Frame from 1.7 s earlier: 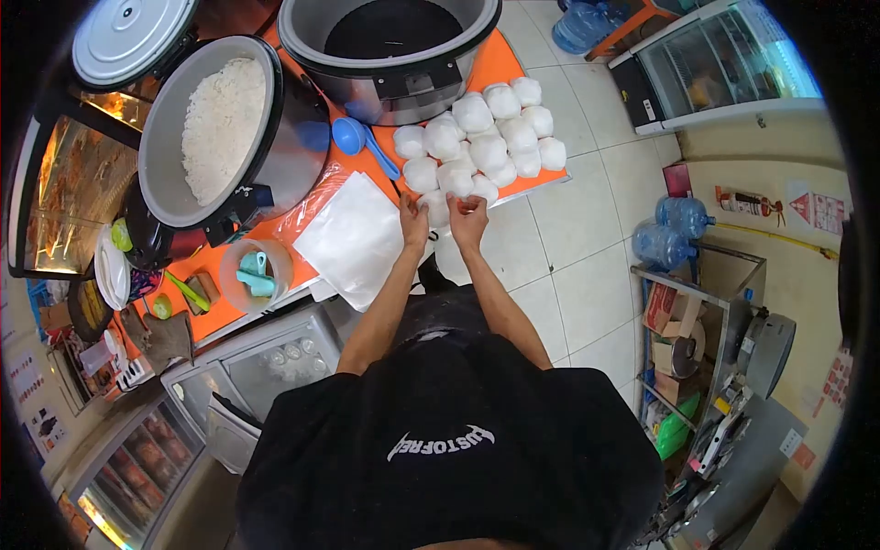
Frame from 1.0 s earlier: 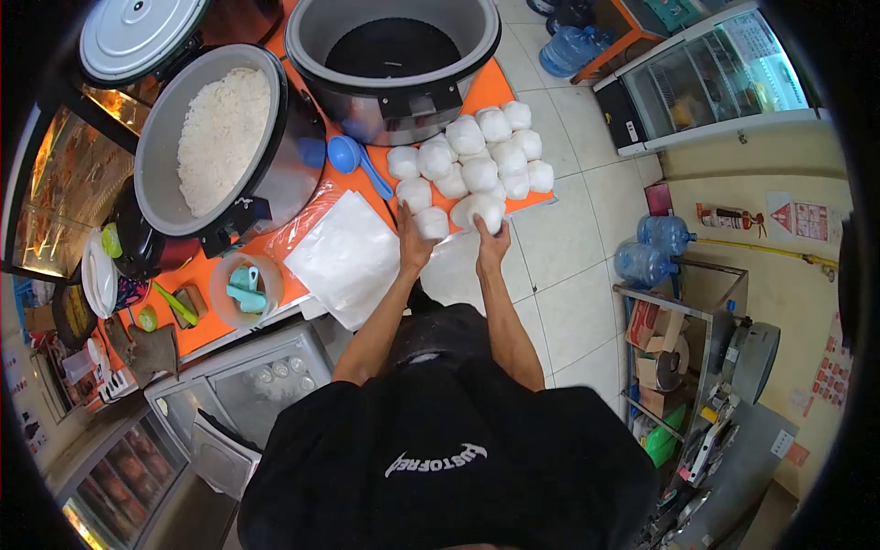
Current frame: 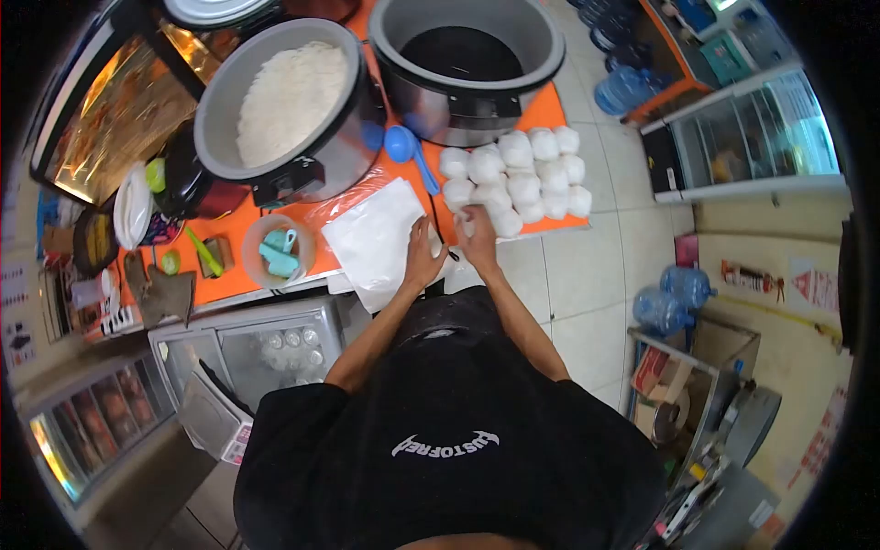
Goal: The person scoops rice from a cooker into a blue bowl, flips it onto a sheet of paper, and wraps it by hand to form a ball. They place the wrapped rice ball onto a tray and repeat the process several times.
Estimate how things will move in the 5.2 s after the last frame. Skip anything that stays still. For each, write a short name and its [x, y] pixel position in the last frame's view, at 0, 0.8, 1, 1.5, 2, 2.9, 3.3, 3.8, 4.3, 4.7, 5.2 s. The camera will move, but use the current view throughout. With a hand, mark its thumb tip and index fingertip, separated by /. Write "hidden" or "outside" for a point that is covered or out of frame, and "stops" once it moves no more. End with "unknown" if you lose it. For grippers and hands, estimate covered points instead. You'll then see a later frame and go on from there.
blue plastic rice scoop: [401, 144] [313, 82] [278, 43] [318, 85] [257, 156] [225, 127] [363, 198] [378, 235] [384, 211] [395, 156] [395, 156]
left hand: [446, 246]/[428, 215] [320, 218]/[278, 212] [305, 196]/[238, 191] [303, 197]/[240, 192] [302, 196]/[238, 191] [299, 199]/[240, 193] [389, 270]/[373, 246] [381, 268]/[341, 242] [349, 253]/[338, 233] [347, 237]/[345, 217] [337, 218]/[322, 209]
right hand: [457, 221]/[465, 207] [347, 90]/[352, 75] [292, 27]/[292, 22] [330, 72]/[341, 62] [272, 152]/[284, 144] [237, 124]/[245, 135] [387, 230]/[382, 223] [414, 249]/[384, 233] [414, 244]/[405, 207] [410, 202]/[410, 180] [343, 213]/[339, 197]

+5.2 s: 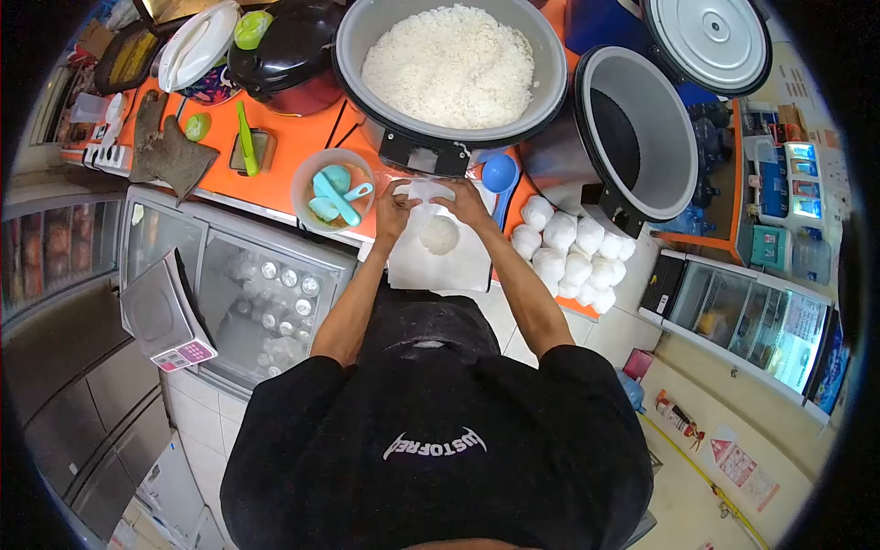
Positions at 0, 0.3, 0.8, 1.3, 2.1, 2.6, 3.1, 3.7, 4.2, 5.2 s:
white paper wrapper with rice portion: [439, 235] [440, 236] [440, 239] [441, 240] [442, 238] [440, 246] [446, 252] [447, 249] [439, 239] [438, 234]
left hand: [421, 201]/[410, 182] [424, 207]/[416, 193] [426, 204]/[406, 196] [420, 197]/[403, 192] [413, 190]/[397, 186] [393, 226]/[405, 205] [434, 271]/[445, 241] [428, 278]/[427, 262] [436, 237]/[429, 227] [418, 218]/[431, 209]
right hand: [431, 202]/[435, 183] [441, 204]/[438, 190] [438, 215]/[440, 201] [441, 212]/[444, 207] [447, 219]/[452, 215] [475, 227]/[470, 224] [487, 232]/[489, 210] [489, 252]/[501, 249] [456, 235]/[461, 218] [464, 229]/[464, 217]

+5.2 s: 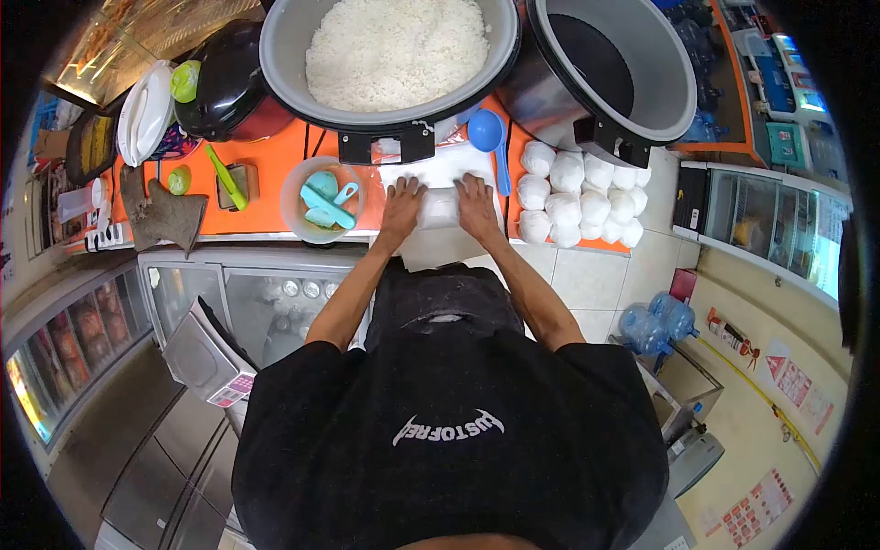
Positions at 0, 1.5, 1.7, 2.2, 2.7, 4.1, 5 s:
blue plastic rice scoop: [487, 132] [487, 132] [487, 132] [487, 132] [487, 132] [505, 77] [385, 77]
white paper wrapper with rice portion: [439, 209] [418, 224] [420, 225] [437, 258] [602, 209] hidden [594, 207]
left hand: [414, 200]/[424, 186] [398, 236]/[409, 229] [420, 234]/[422, 225] [476, 262]/[469, 247] [575, 239]/[564, 208] [374, 197]/[340, 179] [384, 167]/[305, 128]
right hand: [463, 198]/[460, 185] [430, 259]/[440, 259] [439, 264]/[450, 261] [521, 253]/[542, 249] [624, 229]/[635, 217] [534, 110]/[528, 97] [399, 61]/[390, 50]

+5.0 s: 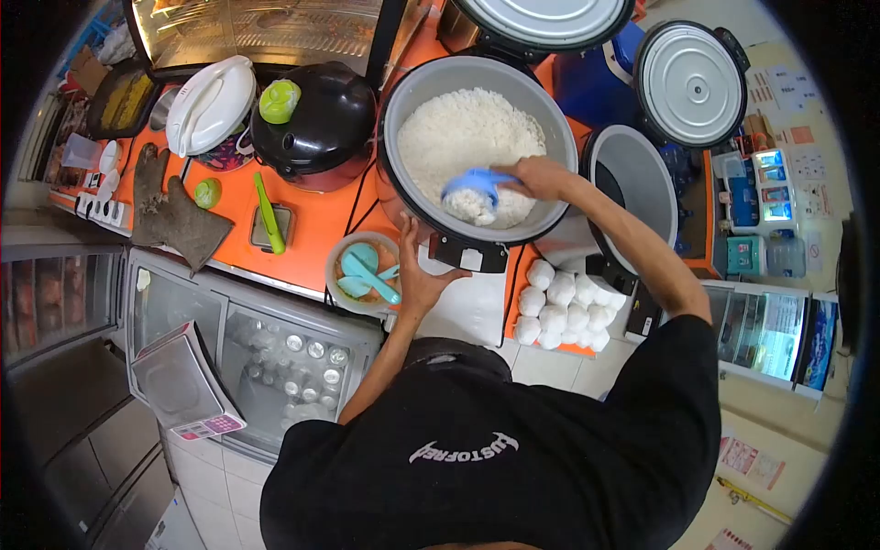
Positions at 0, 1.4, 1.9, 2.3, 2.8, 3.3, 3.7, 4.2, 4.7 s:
blue plastic rice scoop: [472, 191] [519, 186] [474, 293] [458, 305] [516, 245] stops
left hand: [468, 272]/[413, 216] [456, 305]/[446, 270] [452, 338]/[431, 297] [439, 338]/[425, 304] [437, 299]/[441, 277] [429, 301]/[423, 277] [442, 283]/[436, 269] [448, 290]/[437, 279] [444, 300]/[447, 276]
right hand: [500, 189]/[489, 173] [552, 250]/[540, 252] [502, 333]/[509, 304] [484, 341]/[479, 313] [512, 298]/[517, 281] [483, 304]/[481, 301] [482, 281]/[487, 263] [463, 298]/[460, 287] [474, 287]/[476, 282]

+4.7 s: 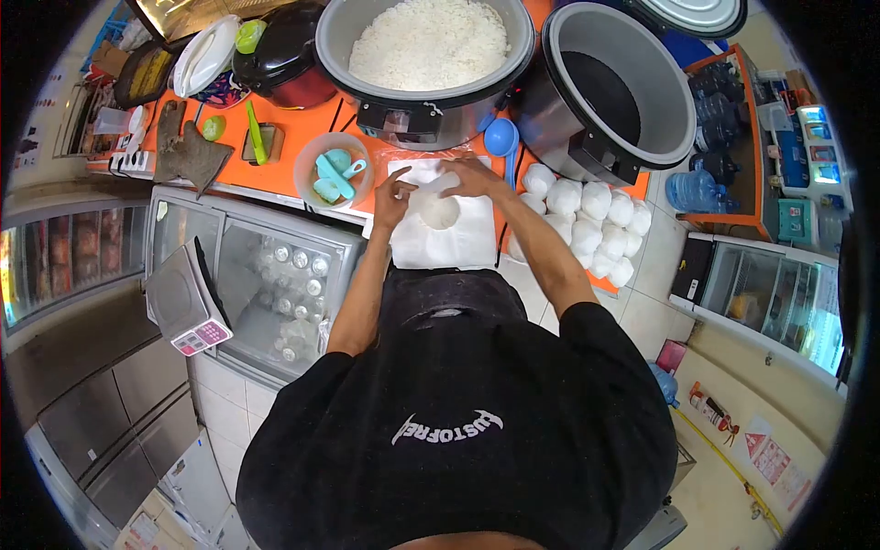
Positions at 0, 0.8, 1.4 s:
left hand: [410, 194]/[409, 166] [439, 245]/[441, 214] [433, 221]/[433, 209]
right hand: [442, 179]/[445, 174] [488, 210]/[493, 202] [445, 221]/[465, 197]

